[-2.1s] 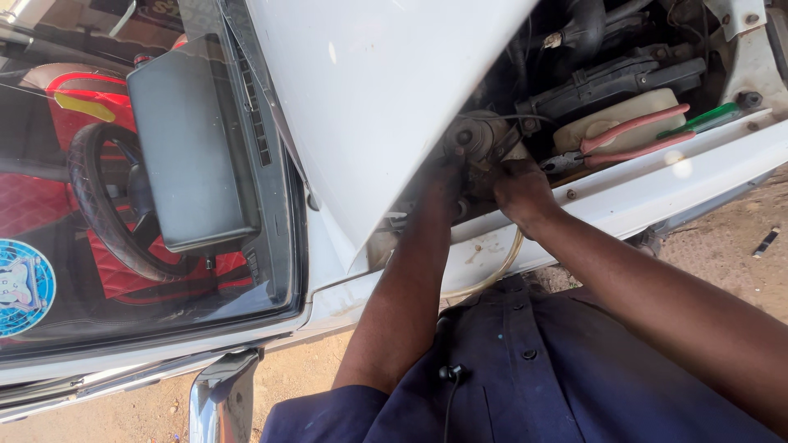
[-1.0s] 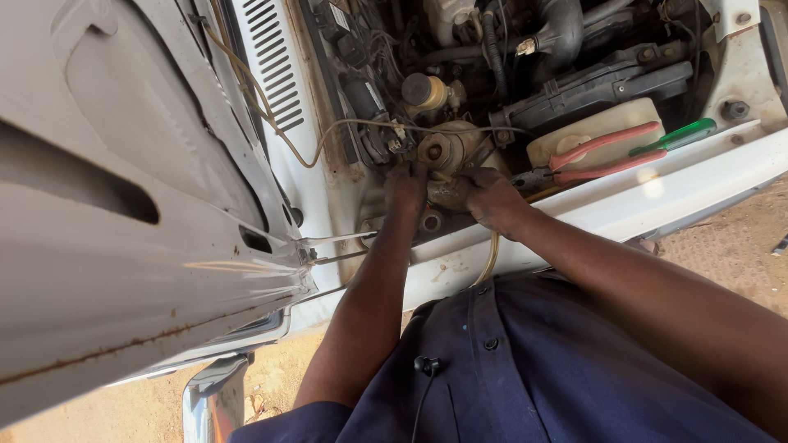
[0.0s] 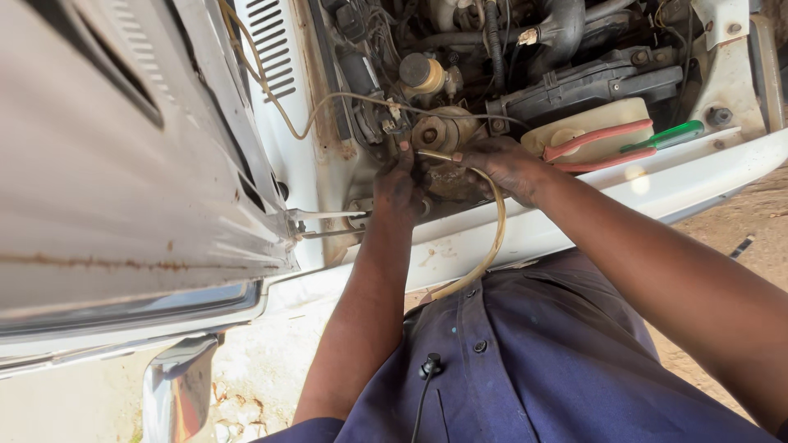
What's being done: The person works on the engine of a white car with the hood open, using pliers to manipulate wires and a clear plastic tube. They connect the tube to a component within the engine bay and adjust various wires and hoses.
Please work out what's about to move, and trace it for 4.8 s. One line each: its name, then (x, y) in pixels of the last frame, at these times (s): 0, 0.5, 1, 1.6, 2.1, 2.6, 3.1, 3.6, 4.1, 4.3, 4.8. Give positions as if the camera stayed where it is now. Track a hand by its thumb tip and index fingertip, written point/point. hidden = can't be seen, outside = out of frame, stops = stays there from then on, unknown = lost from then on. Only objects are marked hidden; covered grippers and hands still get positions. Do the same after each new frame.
yellowish clear plastic tube: (501, 224) (505, 242) (501, 243) (493, 249) (493, 253) (495, 240) (481, 242) (439, 223) (462, 211) (435, 229) (415, 174)
bundle of thin coloured wires: hidden hidden hidden hidden hidden hidden hidden (403, 154) (419, 140) (416, 147) (414, 162)
left hand: (406, 143)/(416, 149) (409, 146)/(417, 154) (415, 150)/(423, 160) (415, 154)/(413, 150) (416, 149)/(414, 144) (413, 151)/(416, 152) (405, 155)/(420, 155) (409, 164)/(423, 160) (425, 149)/(433, 145) (424, 154)/(429, 162) (413, 169)/(413, 171)
right hand: (453, 159)/(454, 169) (463, 173)/(459, 166) (458, 179)/(457, 174) (438, 178)/(444, 170) (441, 175)/(447, 169) (442, 168)/(443, 164) (433, 165)/(432, 155) (464, 170)/(460, 171) (457, 180)/(459, 183) (444, 169)/(437, 151) (419, 154)/(411, 153)

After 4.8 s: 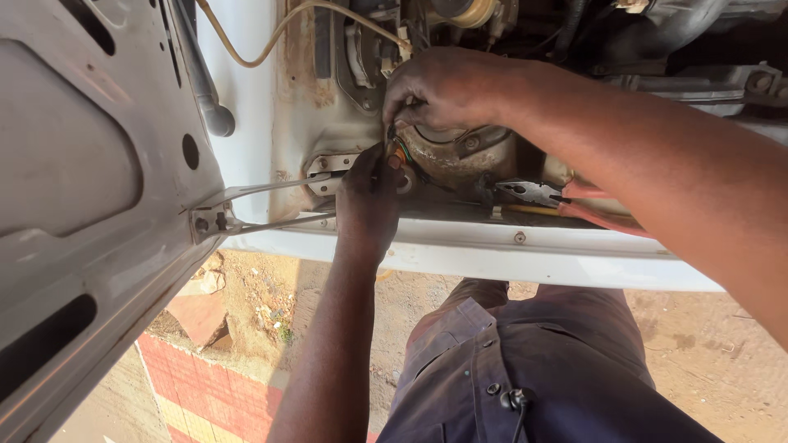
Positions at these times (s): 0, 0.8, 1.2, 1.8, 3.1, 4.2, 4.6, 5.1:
yellowish clear plastic tube: (396, 160) (399, 153) hidden hidden (399, 150) (405, 155) (318, 233) (300, 246)
bundle of thin coloured wires: (395, 140) (404, 141) (407, 147) (412, 147) (408, 145) (411, 148) (406, 143) (398, 145)
right hand: (403, 130)/(391, 122) (402, 130)/(412, 129) (400, 134)/(410, 142) (407, 131)/(413, 137) (457, 150)/(416, 141) (429, 149)/(429, 147) (415, 154)/(409, 141) (411, 150)/(402, 139)

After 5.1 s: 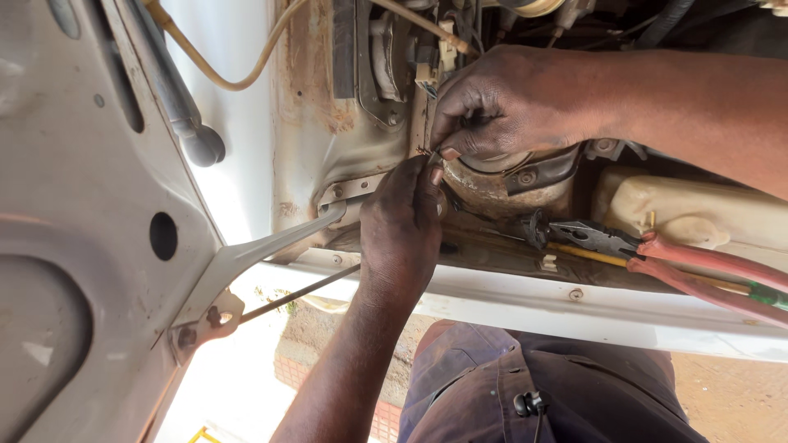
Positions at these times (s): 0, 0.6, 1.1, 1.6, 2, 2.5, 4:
yellowish clear plastic tube: (323, 304) (345, 306) (324, 322) (334, 354) (462, 332) (510, 344) outside
bundle of thin coloured wires: (433, 156) (433, 150) (430, 154) (423, 165) (404, 153) (387, 166) (391, 228)
left hand: (431, 168)/(429, 160) (424, 177)/(426, 175) (424, 176)/(420, 167) (424, 183)/(417, 164) (409, 172)/(419, 159) (402, 183)/(397, 172) (382, 237)/(384, 216)
right hand: (453, 162)/(438, 146) (453, 150)/(436, 138) (449, 157)/(437, 142) (465, 154)/(444, 129) (430, 291)/(436, 262) (463, 257)/(468, 266) (536, 373)/(521, 344)

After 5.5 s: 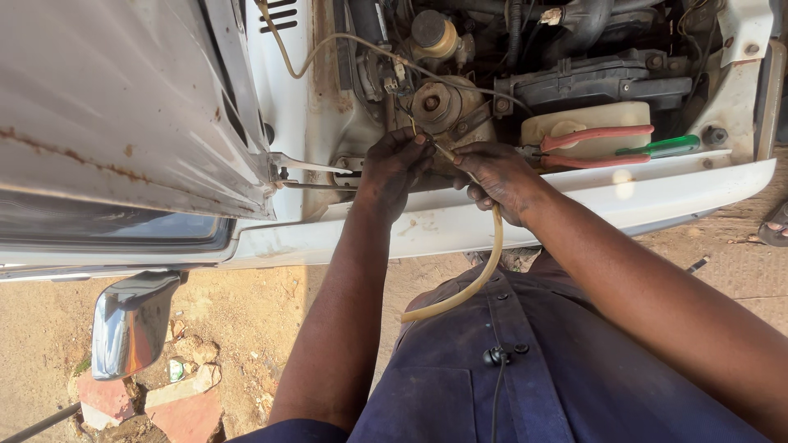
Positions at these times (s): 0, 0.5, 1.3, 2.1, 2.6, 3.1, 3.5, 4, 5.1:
yellowish clear plastic tube: (497, 240) (482, 243) (472, 240) (464, 230) (472, 225) (468, 215) (474, 215) (488, 208) (479, 203)
bundle of thin coloured wires: (421, 135) (426, 131) (437, 131) (443, 128) (441, 126) (444, 121) (443, 116) (449, 110) (449, 111)
left hand: (419, 137)/(420, 133) (433, 134)/(427, 132) (439, 132)/(437, 132) (445, 114)/(446, 118) (438, 95)/(438, 97) (437, 95)/(435, 102) (438, 95)/(433, 109) (442, 89)/(439, 93) (449, 96)/(446, 111)
right hand: (454, 156)/(452, 161) (452, 158)/(449, 155) (450, 152)/(446, 152) (452, 139)/(443, 147) (454, 139)/(447, 147) (460, 134)/(448, 140) (462, 127)/(455, 130) (465, 117)/(458, 113) (462, 115)/(453, 112)

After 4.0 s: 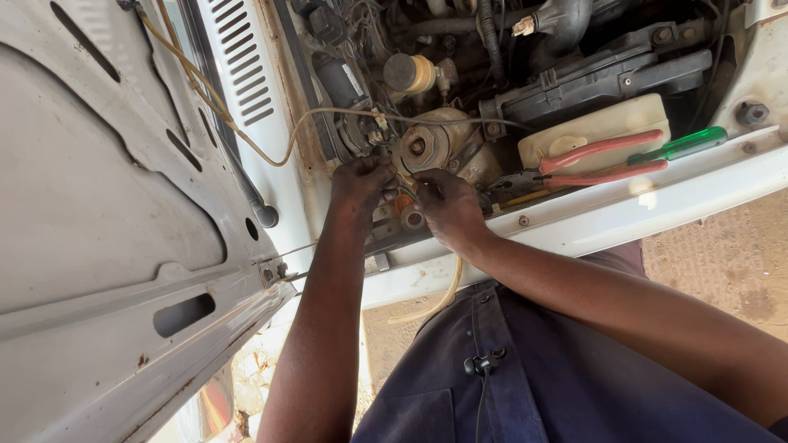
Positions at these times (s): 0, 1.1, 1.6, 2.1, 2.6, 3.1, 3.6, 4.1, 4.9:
yellowish clear plastic tube: (458, 269) (452, 262) (456, 258) (453, 258) (454, 259) (445, 263) (448, 265) (440, 264) (439, 266)
left hand: (389, 163)/(390, 164) (400, 164)/(403, 176) (397, 163)/(402, 173) (401, 165)/(406, 172) (389, 158)/(395, 160) (391, 165)/(395, 166) (393, 160)/(396, 168) (400, 165)/(401, 173) (400, 175)/(404, 179)

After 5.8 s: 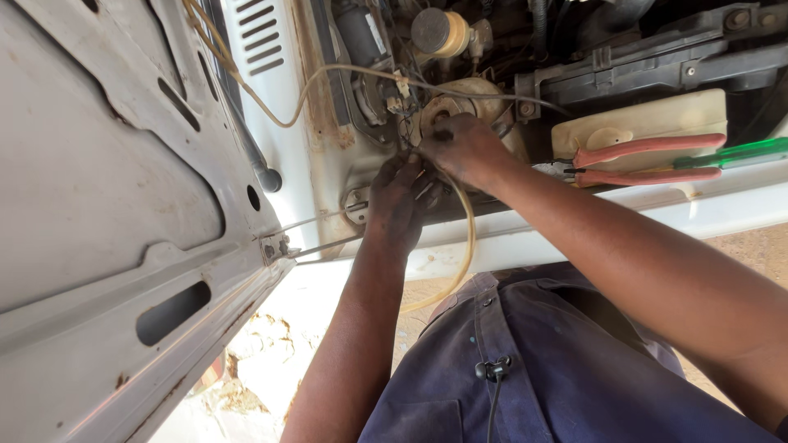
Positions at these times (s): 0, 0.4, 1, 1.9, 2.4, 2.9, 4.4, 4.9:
yellowish clear plastic tube: (472, 234) (439, 235) (422, 228) (344, 311) (358, 291) (345, 284) (344, 292) (340, 293)
red-handled pliers: (608, 165) (608, 165) (571, 179) (494, 183) (476, 184) (479, 175) (480, 175) (481, 167)
left hand: (412, 161)/(419, 152) (405, 159)/(419, 152) (424, 161)/(420, 157) (416, 166)/(413, 156) (412, 166)/(411, 156) (412, 169)/(412, 161) (417, 172)/(417, 174) (422, 177)/(419, 179)
right hand: (421, 149)/(431, 147) (402, 139)/(419, 133) (579, 193)/(580, 152) (550, 205)/(526, 201) (490, 209)/(483, 180) (488, 198)/(480, 162) (495, 201)/(484, 170) (505, 202)/(492, 164)

